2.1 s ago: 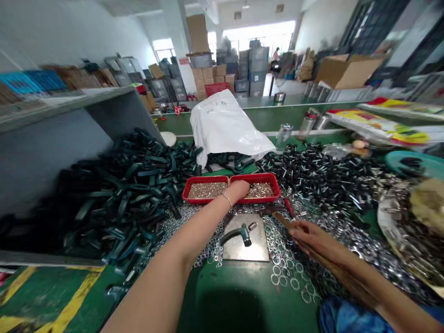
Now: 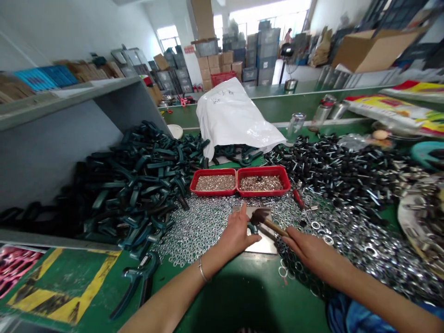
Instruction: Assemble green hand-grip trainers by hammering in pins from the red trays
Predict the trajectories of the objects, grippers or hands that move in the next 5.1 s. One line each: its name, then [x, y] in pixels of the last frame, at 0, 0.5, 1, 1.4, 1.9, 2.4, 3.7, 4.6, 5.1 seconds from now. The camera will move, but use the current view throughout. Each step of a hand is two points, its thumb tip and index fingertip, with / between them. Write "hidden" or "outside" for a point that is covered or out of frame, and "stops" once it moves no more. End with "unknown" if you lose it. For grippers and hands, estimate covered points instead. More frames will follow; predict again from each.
wooden-handled hammer: [293, 240] [298, 239] [302, 237] stops
green grip handle with spring: [248, 228] [246, 228] [258, 230] [268, 230] [264, 246] [267, 243] [259, 234] stops
left hand: [261, 239]/[248, 203] [260, 238]/[245, 207] [243, 169]/[248, 167] [240, 159]/[243, 158] [249, 212]/[251, 219] [258, 214]/[262, 223] [253, 186]/[250, 187] [256, 207]/[255, 207] [254, 207]/[250, 212]
right hand: [285, 242]/[287, 243] [288, 229]/[286, 223] [273, 232]/[270, 228] [281, 221]/[276, 218] [265, 224]/[265, 235] [265, 216]/[268, 225] [264, 183]/[267, 185] [273, 187]/[269, 187] [263, 201]/[267, 207]

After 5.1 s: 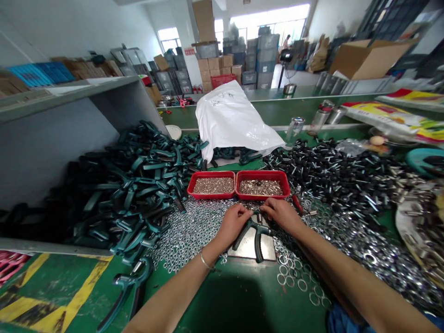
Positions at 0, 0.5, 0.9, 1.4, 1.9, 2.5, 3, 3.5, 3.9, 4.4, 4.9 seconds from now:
wooden-handled hammer: [302, 246] [302, 246] [305, 247] [301, 234] [315, 256] stops
green grip handle with spring: [258, 240] [257, 240] [257, 241] [263, 237] [238, 237] stops
green hooked grip handle: [242, 233] [250, 217] [252, 217] [254, 217] [257, 239] [258, 238] [257, 236] [257, 239] [255, 238] stops
red-handled pick tool: [297, 203] [297, 203] [297, 203] [297, 203] [296, 202] [273, 202] [270, 206] [255, 207] [293, 188] [304, 203] [304, 203]
left hand: [252, 212]/[248, 217] [255, 219]/[252, 223] [264, 230]/[257, 229] [261, 241]/[260, 227] [246, 236]/[245, 222] [244, 230]/[243, 219] [248, 237]/[243, 224] [249, 237]/[242, 224] [247, 232]/[242, 218] [208, 185]/[208, 185] [233, 213]/[234, 214]
right hand: [262, 206]/[265, 212] [260, 210]/[260, 210] [287, 229]/[295, 230] [279, 223]/[282, 228] [297, 206]/[303, 209] [270, 205]/[275, 208] [259, 208]/[263, 210] [245, 214]/[251, 213] [285, 191]/[284, 199] [234, 188]/[236, 192] [220, 185]/[221, 186]

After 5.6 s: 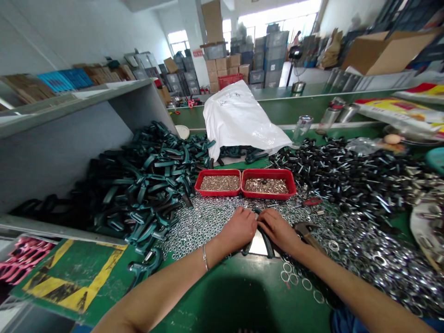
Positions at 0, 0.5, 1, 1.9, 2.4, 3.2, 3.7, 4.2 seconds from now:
wooden-handled hammer: [323, 254] [323, 254] [328, 259] [292, 240] [303, 249] [287, 219] [290, 235] [300, 229]
green grip handle with spring: [249, 240] [250, 236] [250, 235] [250, 235] [250, 235] [249, 233] [241, 248] [110, 294]
green hooked grip handle: [267, 240] [262, 237] [263, 232] [263, 232] [264, 230] [263, 231] [255, 243] [144, 282]
left hand: [255, 224]/[253, 224] [239, 203]/[242, 203] unknown
right hand: [259, 222]/[258, 224] [258, 227]/[254, 226] [319, 257]/[328, 260] [278, 231]/[284, 245] [290, 231]/[288, 245] [270, 208]/[274, 217] [282, 230]/[284, 241] [292, 229]/[292, 224]

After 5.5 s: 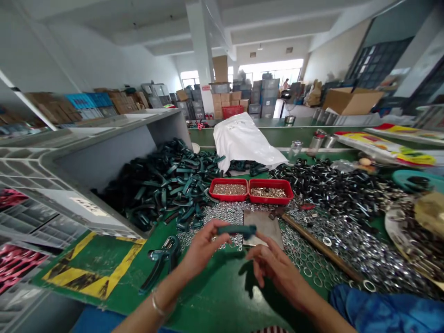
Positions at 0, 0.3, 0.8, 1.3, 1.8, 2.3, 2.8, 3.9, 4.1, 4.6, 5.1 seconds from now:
green grip handle: [236, 230] [233, 248] [219, 228] [231, 208] [269, 214] [266, 213] [265, 214] [261, 213] [260, 213] [261, 210] [272, 222]
left hand: [226, 232]/[227, 225] [227, 257]/[232, 249] [215, 224]/[220, 226] [238, 212]/[235, 208] [282, 213]/[276, 213] [277, 211]/[274, 212] [275, 213]/[273, 213] [270, 210]/[270, 212] [271, 212]/[270, 213] [265, 215]/[262, 207] [282, 230]/[280, 219]
right hand: [263, 249]/[255, 239] [238, 259]/[244, 264] [300, 238]/[296, 242] [420, 234]/[421, 233] [362, 212]/[357, 209] [310, 200]/[308, 202] [304, 196]/[301, 202] [280, 205]/[279, 209] [279, 207]/[278, 212] [280, 206]/[280, 208] [276, 208]/[275, 210]

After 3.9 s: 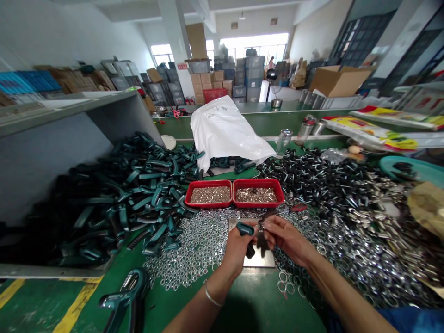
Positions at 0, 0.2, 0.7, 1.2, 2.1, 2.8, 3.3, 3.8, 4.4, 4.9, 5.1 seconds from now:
green grip handle: [245, 230] [244, 231] [245, 225] [258, 245] [207, 224] [245, 232] [246, 225] [246, 233] [249, 236] stops
left hand: [256, 227]/[256, 227] [257, 230]/[256, 228] [250, 231]/[247, 221] [271, 259]/[268, 238] [215, 218]/[217, 220] [247, 220]/[247, 224] [249, 211]/[248, 217] [249, 215]/[248, 221] [248, 216]/[247, 223] [248, 220]/[250, 224] [252, 222]/[254, 226]
right hand: [267, 223]/[267, 226] [266, 224]/[265, 228] [267, 223]/[267, 222] [263, 225]/[261, 226] [232, 215]/[231, 216] [254, 235]/[249, 232] [329, 217]/[321, 219] [337, 217]/[326, 217] [311, 206]/[307, 199] [266, 237]/[263, 231] [266, 239]/[263, 234]

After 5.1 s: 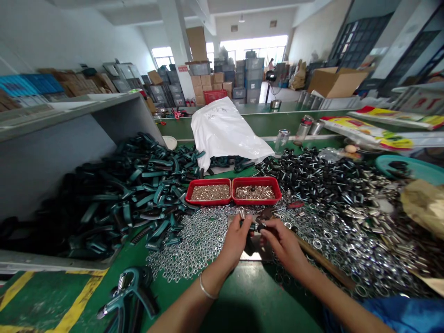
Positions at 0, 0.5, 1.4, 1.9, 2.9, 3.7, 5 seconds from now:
green grip handle: [250, 231] [247, 234] [244, 234] [247, 241] [250, 223] [245, 230] [244, 231]
left hand: [250, 216]/[252, 221] [245, 213]/[245, 220] [245, 222]/[243, 227] [245, 226]/[245, 233] [247, 210]/[248, 213] [257, 203]/[256, 203] [246, 221]/[242, 225]
right hand: [264, 231]/[261, 227] [273, 213]/[269, 203] [251, 232]/[253, 239] [252, 247]/[256, 248] [254, 224]/[257, 232] [278, 225]/[273, 225] [285, 231]/[293, 239]

